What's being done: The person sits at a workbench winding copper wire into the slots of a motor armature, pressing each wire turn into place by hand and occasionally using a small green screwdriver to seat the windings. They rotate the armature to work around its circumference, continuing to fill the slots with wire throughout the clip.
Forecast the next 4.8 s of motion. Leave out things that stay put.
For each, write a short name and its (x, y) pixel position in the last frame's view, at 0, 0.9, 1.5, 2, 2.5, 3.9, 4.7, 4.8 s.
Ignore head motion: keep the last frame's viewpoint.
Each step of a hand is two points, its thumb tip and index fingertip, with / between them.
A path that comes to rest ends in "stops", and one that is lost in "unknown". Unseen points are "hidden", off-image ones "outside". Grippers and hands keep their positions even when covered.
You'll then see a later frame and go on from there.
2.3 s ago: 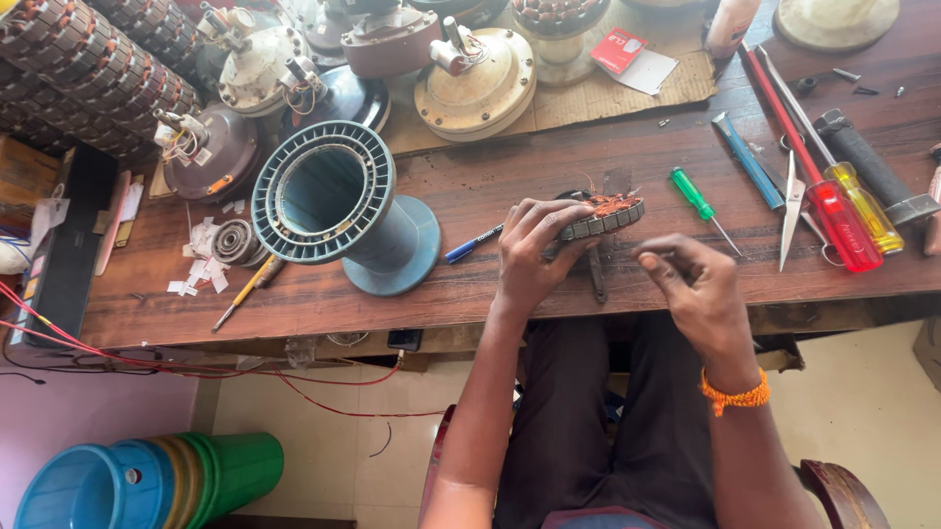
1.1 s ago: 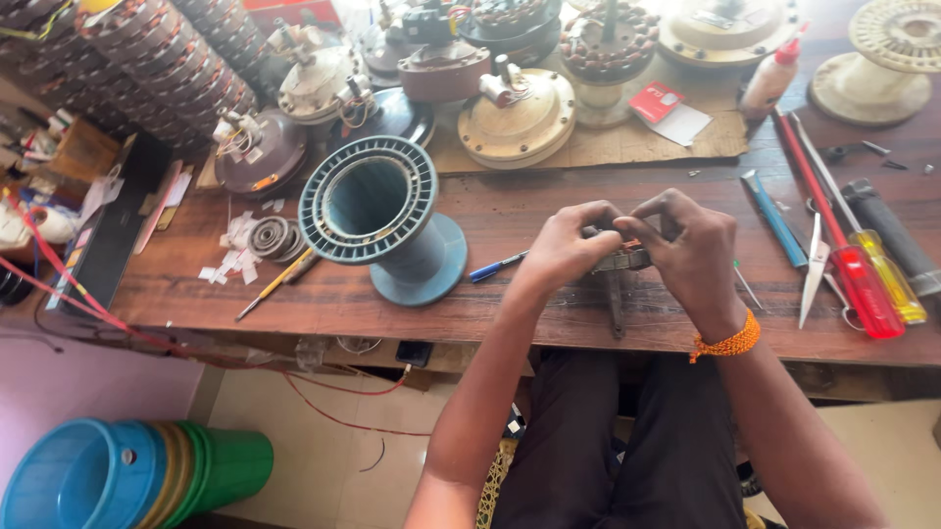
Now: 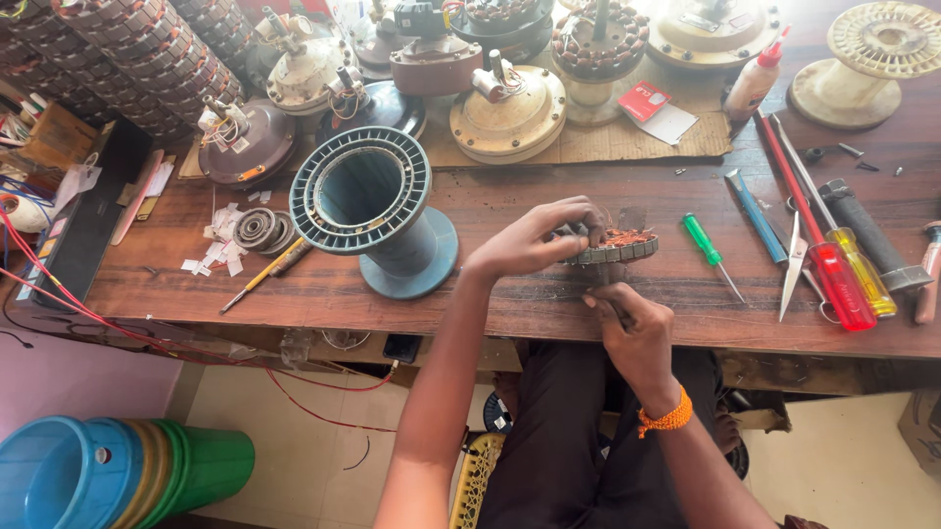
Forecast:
left hand: (585, 247)/(594, 234) (610, 269)/(608, 240) (620, 240)/(608, 222) (608, 234)/(617, 229) (593, 245)/(602, 239) (621, 265)/(614, 235) (597, 243)/(606, 235) (600, 243)/(609, 233)
right hand: (600, 299)/(594, 292) (648, 261)/(650, 251) (622, 220)/(628, 213) (625, 219)/(638, 213) (599, 280)/(609, 277) (628, 218)/(631, 216) (613, 264)/(621, 257) (606, 273)/(614, 269)

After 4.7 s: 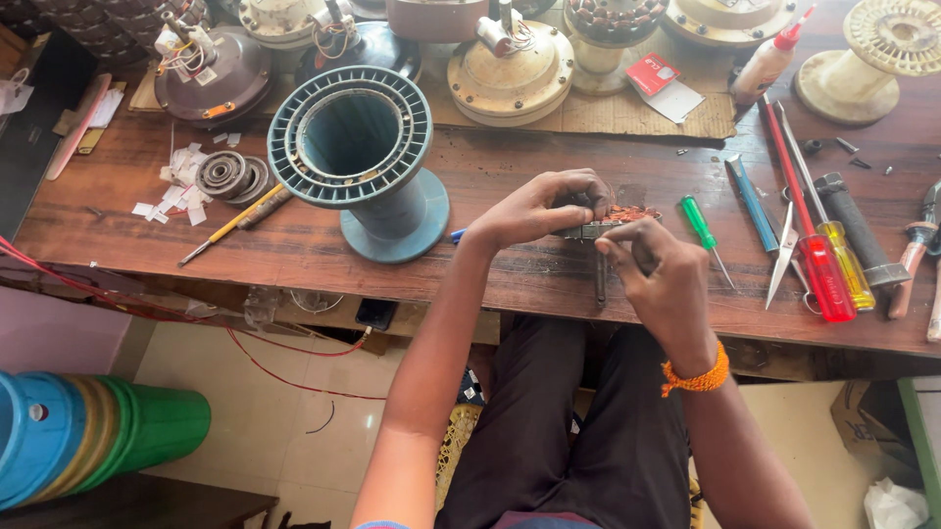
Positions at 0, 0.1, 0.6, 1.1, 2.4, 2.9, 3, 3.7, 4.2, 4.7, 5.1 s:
left hand: (590, 220)/(599, 213) (594, 220)/(603, 211) (618, 246)/(614, 214) (628, 242)/(617, 213) (601, 218)/(612, 204) (626, 245)/(602, 211) (625, 242)/(601, 209) (631, 212)/(603, 206) (613, 209)/(620, 208) (601, 218)/(609, 207) (619, 246)/(617, 212)
right hand: (604, 242)/(613, 236) (595, 251)/(604, 248) (660, 242)/(662, 233) (635, 199)/(637, 188) (602, 262)/(604, 259) (662, 253)/(662, 244) (662, 239)/(669, 235) (633, 192)/(640, 187) (631, 199)/(643, 193) (603, 264)/(609, 261) (651, 253)/(657, 248)

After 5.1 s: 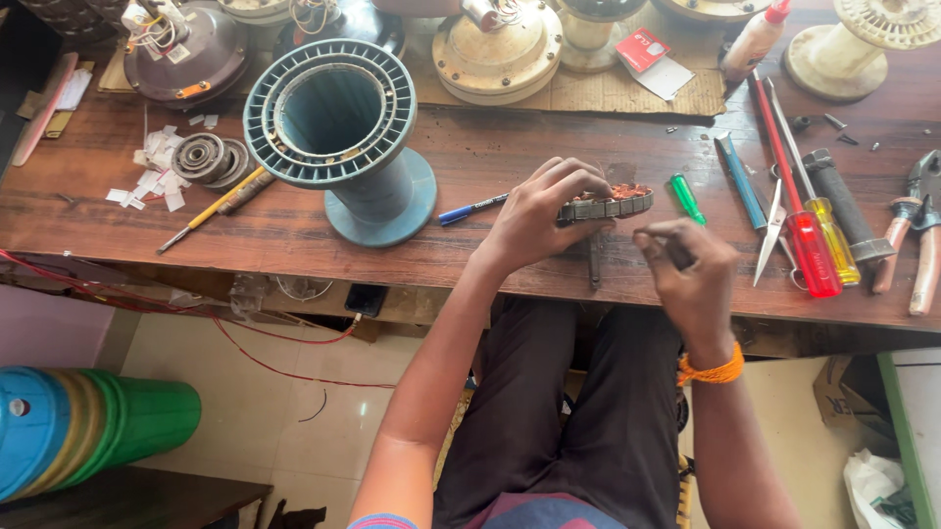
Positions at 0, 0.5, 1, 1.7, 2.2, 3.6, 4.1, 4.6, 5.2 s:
left hand: (609, 226)/(607, 191) (612, 226)/(607, 194) (615, 182)/(617, 179) (600, 238)/(608, 182) (608, 226)/(605, 196) (609, 235)/(600, 186) (616, 222)/(590, 188) (624, 207)/(606, 191) (614, 226)/(608, 192)
right hand: (640, 233)/(647, 229) (625, 180)/(628, 174) (626, 166)/(643, 163) (606, 242)/(602, 237) (650, 210)/(654, 203) (611, 244)/(612, 243) (647, 197)/(653, 196) (634, 186)/(640, 176) (628, 186)/(632, 175)

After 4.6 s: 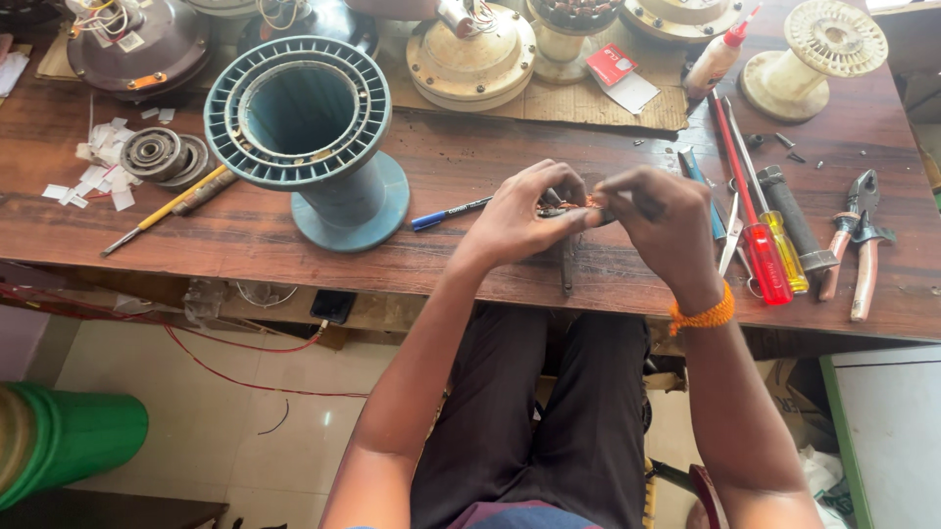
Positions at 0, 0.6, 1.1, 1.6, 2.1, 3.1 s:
left hand: (594, 216)/(576, 200) (584, 234)/(579, 201) (585, 195)/(584, 191) (565, 217)/(566, 198) (559, 239)/(564, 200) (591, 234)/(589, 204)
right hand: (603, 196)/(609, 187) (597, 196)/(601, 185) (593, 187)/(607, 183) (570, 239)/(576, 232) (565, 239)/(568, 233) (634, 228)/(642, 225)

